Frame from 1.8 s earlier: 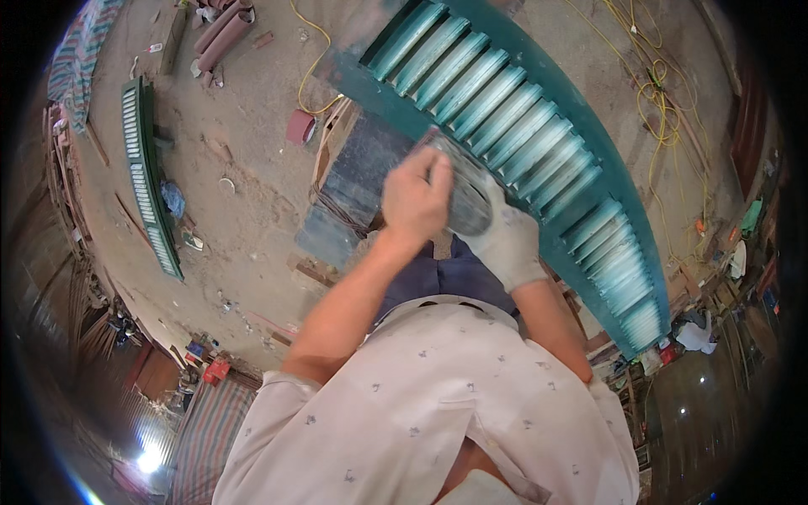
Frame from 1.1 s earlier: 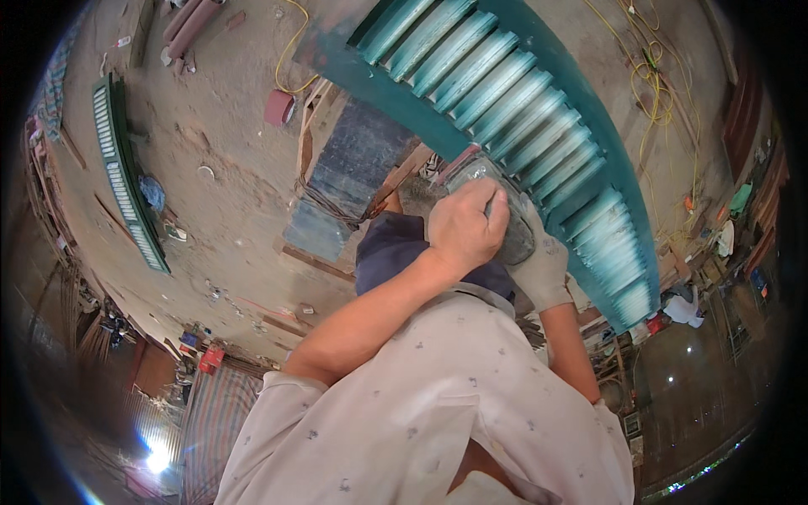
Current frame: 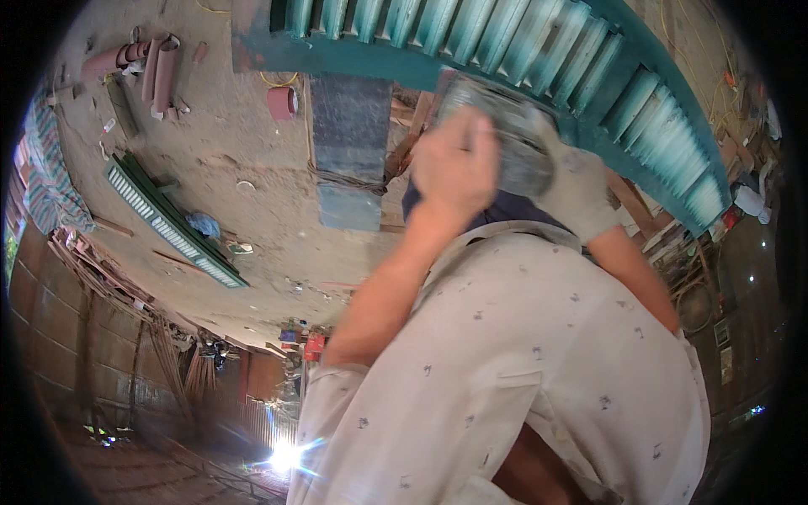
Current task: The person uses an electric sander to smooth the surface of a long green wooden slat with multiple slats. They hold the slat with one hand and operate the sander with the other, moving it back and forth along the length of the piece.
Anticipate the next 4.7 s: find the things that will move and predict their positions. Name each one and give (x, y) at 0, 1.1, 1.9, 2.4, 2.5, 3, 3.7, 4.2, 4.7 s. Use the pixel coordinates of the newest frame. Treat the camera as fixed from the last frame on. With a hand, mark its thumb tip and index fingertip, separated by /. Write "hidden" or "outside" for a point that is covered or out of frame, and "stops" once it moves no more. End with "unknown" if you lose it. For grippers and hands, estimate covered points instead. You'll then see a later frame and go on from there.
grey electric sander: (502, 141) (431, 110) (270, 86) (253, 53) (238, 37) (232, 45) (253, 65) (248, 80) (210, 45)
left hand: (485, 120)/(482, 130) (394, 87)/(395, 94) (215, 76)/(230, 87) (210, 32)/(209, 24) (197, 5)/outside (196, 7)/(197, 3) (199, 42)/(197, 43) (189, 67)/(192, 64) (156, 23)/(162, 21)
right hand: (529, 176)/(528, 106) (467, 156)/(465, 78) (307, 135)/(315, 100) (261, 128)/(280, 90) (240, 112)/(261, 74) (227, 116)/(252, 77) (274, 132)/(289, 97) (287, 122)/(288, 95) (236, 96)/(241, 72)

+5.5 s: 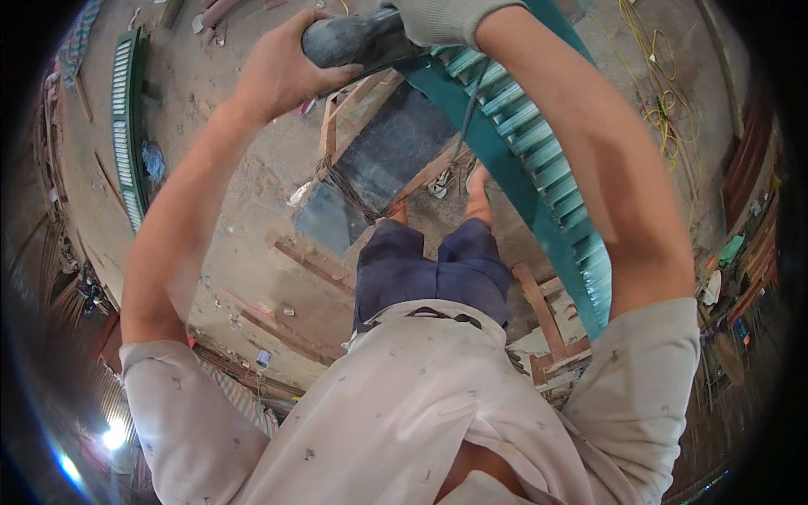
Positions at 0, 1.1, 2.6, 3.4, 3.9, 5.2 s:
grey electric sander: (360, 40) outside outside outside outside outside
left hand: (357, 69)/(328, 24) outside outside outside outside outside
right hand: (416, 17)/(415, 15) (566, 132)/(600, 120) (559, 127)/(599, 118) stops

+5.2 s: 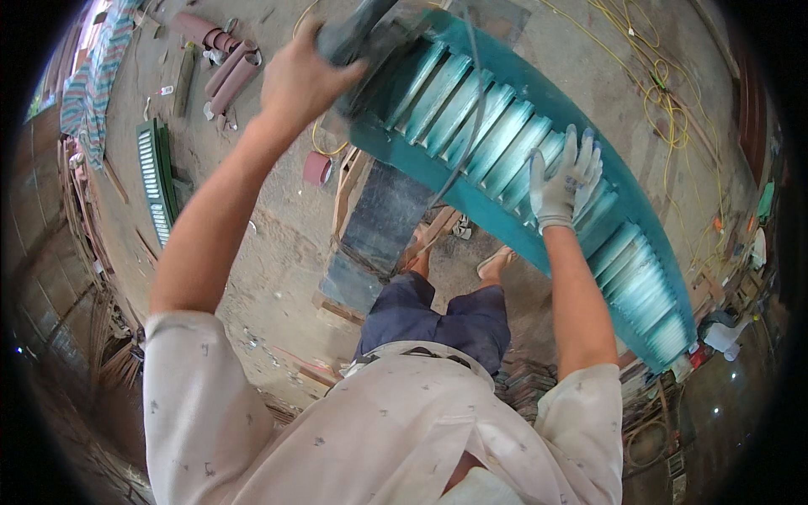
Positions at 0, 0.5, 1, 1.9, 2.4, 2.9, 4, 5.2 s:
grey electric sander: (366, 48) (405, 21) (335, 100) (347, 91) (357, 52) (481, 1) (446, 223) (462, 241)
left hand: (363, 64)/(321, 23) outside (335, 127)/(295, 94) (346, 76)/(298, 49) (355, 62)/(313, 34) (472, 7)/outside (381, 246)/(357, 218) (438, 220)/(434, 202)
right hand: (537, 151)/(573, 125) (536, 151)/(571, 125) (540, 150)/(573, 125) (541, 145)/(575, 122) (535, 153)/(571, 127) (532, 157)/(568, 130) (485, 283)/(501, 263) (498, 287)/(509, 259)

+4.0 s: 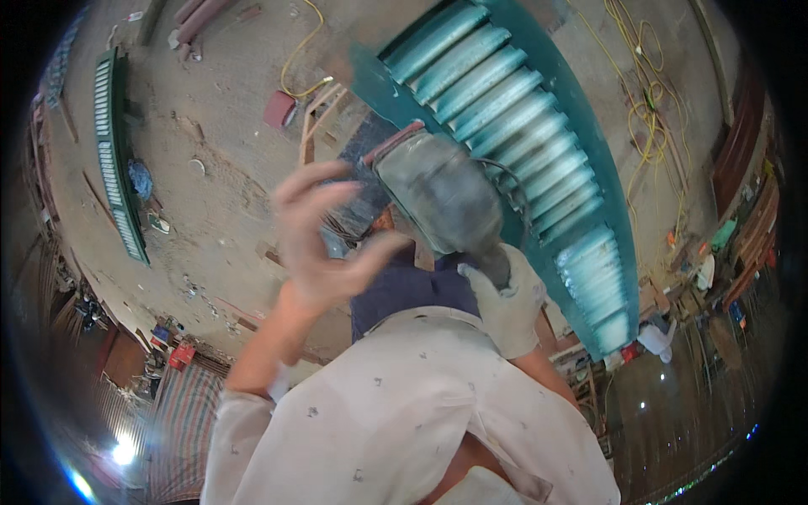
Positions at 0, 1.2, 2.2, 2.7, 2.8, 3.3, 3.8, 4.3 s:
grey electric sander: (442, 196) (458, 217) (358, 112) (349, 86) (346, 78) (345, 77) (390, 160) (374, 133)
left hand: (381, 216)/(366, 183) (445, 194)/(443, 173) (341, 54)/(332, 67) (368, 20)/(338, 38) (369, 14)/(340, 33) (348, 10)/(327, 33) (347, 103)/(347, 120) (334, 61)/(328, 90)
right hand: (475, 265)/(494, 246) (479, 267)/(497, 241) (353, 188)/(383, 171) (309, 155)/(343, 138) (305, 148)/(339, 133) (321, 151)/(349, 137) (394, 217)/(416, 185) (371, 194)/(396, 166)

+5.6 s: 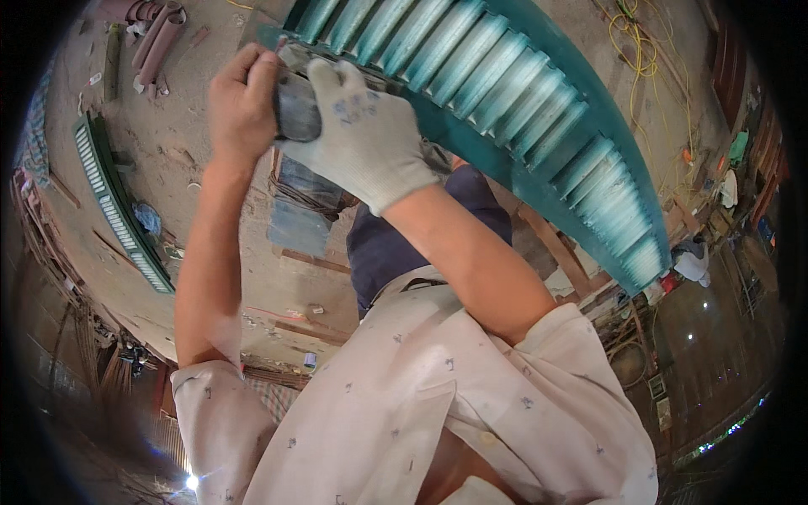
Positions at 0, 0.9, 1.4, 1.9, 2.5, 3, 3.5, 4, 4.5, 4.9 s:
grey electric sander: (313, 101) (429, 155) (474, 182) (398, 135) (276, 84) (528, 183) (554, 155) (545, 207) (488, 187) (356, 104)
left hand: (285, 64)/(281, 70) (423, 137)/(412, 130) (487, 204)/(476, 171) (393, 131)/(385, 116) (245, 65)/(256, 56) (253, 179)/(247, 169) (324, 203)/(318, 194) (419, 145)/(436, 107) (296, 94)/(260, 69) (282, 120)/(292, 124)
right hand: (300, 144)/(330, 78) (415, 199)/(444, 133) (459, 225)/(487, 166) (388, 177)/(407, 116) (279, 104)/(285, 62) (572, 163)/(542, 144) (602, 186)/(572, 153) (551, 243)/(575, 208) (494, 223)/(520, 177) (365, 150)/(390, 90)

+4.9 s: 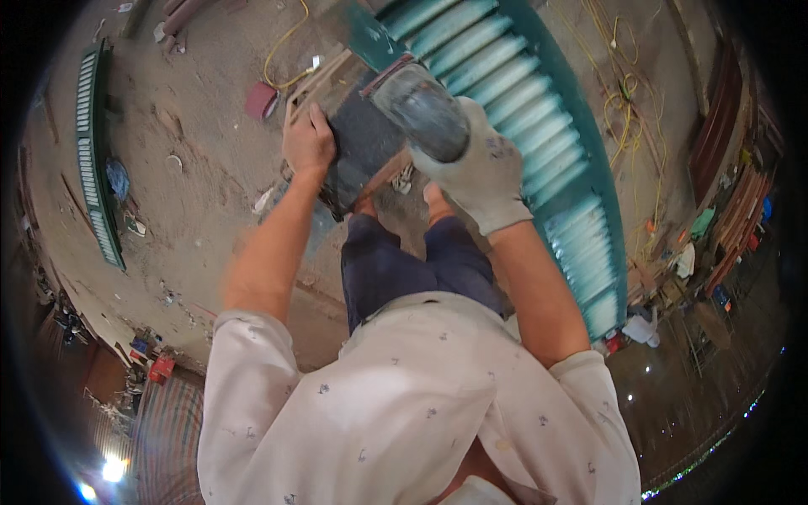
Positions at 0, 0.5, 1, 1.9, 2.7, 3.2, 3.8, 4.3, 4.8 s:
grey electric sander: (419, 107) (413, 81) (382, 65) (473, 177) (481, 188) (534, 255) (531, 259) (515, 251) (534, 261)
left hand: (315, 106)/(318, 115) (425, 46)/(409, 40) (366, 11)/(352, 28) (450, 194)/(492, 157) (452, 203)/(492, 164) (515, 260)/(536, 248) (509, 268)/(536, 251) (494, 261)/(527, 240) (518, 269)/(540, 255)
right hand: (415, 152)/(451, 106) (375, 115)/(417, 72) (356, 98)/(401, 59) (468, 218)/(483, 191) (483, 223)/(489, 211) (528, 279)/(550, 247) (529, 286)/(545, 252) (511, 285)/(526, 242) (531, 285)/(547, 249)

